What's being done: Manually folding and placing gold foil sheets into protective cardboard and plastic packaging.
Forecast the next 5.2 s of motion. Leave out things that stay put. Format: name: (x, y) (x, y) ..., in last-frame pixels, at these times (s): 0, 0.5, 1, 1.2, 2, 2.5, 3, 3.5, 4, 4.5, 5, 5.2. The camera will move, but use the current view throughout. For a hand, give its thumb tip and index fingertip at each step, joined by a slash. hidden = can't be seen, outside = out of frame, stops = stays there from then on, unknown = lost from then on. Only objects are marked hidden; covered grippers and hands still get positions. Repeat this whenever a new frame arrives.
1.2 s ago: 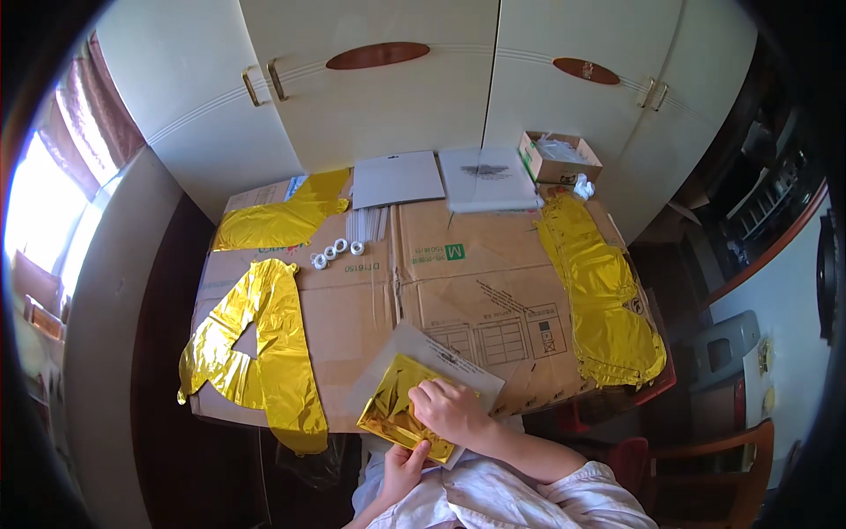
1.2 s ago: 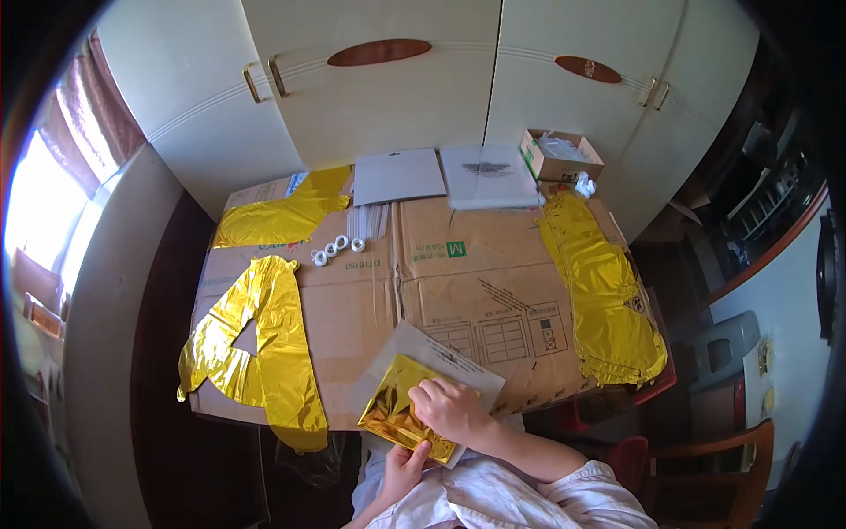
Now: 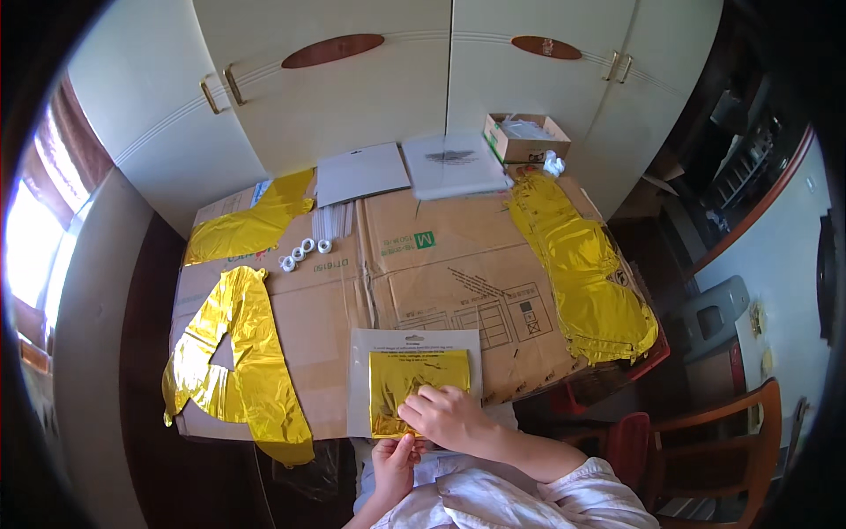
clear plastic package with card and folded gold foil: (416, 385) (416, 380) (415, 379) (416, 377) (412, 367) (410, 366) (411, 369) (412, 368) (409, 368) stops
left hand: (407, 435)/(412, 436) (408, 429)/(414, 435) (413, 430)/(416, 432) (415, 432)/(418, 432) (417, 428)/(421, 432) (417, 427)/(421, 432) (407, 427)/(425, 429) (414, 427)/(431, 434) (426, 441)/(435, 444) (451, 449)/(442, 415) (451, 439)/(434, 402) (451, 440)/(434, 401)
right hand: (414, 419)/(413, 413) (426, 434)/(409, 403) (426, 432)/(412, 402) (430, 429)/(416, 397) (429, 415)/(415, 397) (428, 413)/(424, 398) (430, 411)/(427, 405) (420, 420)/(414, 407) (435, 418)/(430, 403) (450, 407)/(445, 400) (444, 411)/(441, 402) (436, 399)/(436, 368)

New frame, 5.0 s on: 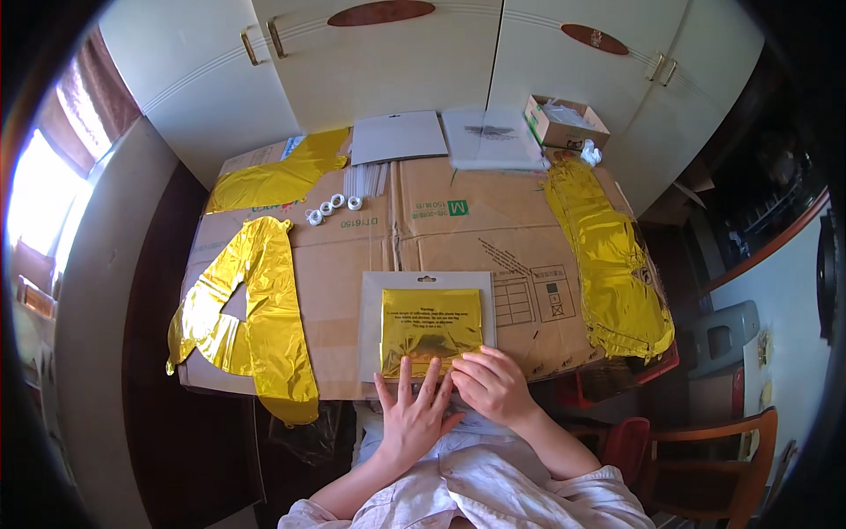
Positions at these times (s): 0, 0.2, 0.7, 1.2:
right hand: (458, 384)/(457, 374) (452, 370)/(456, 339) (442, 346)/(447, 299) (431, 348)/(434, 296)

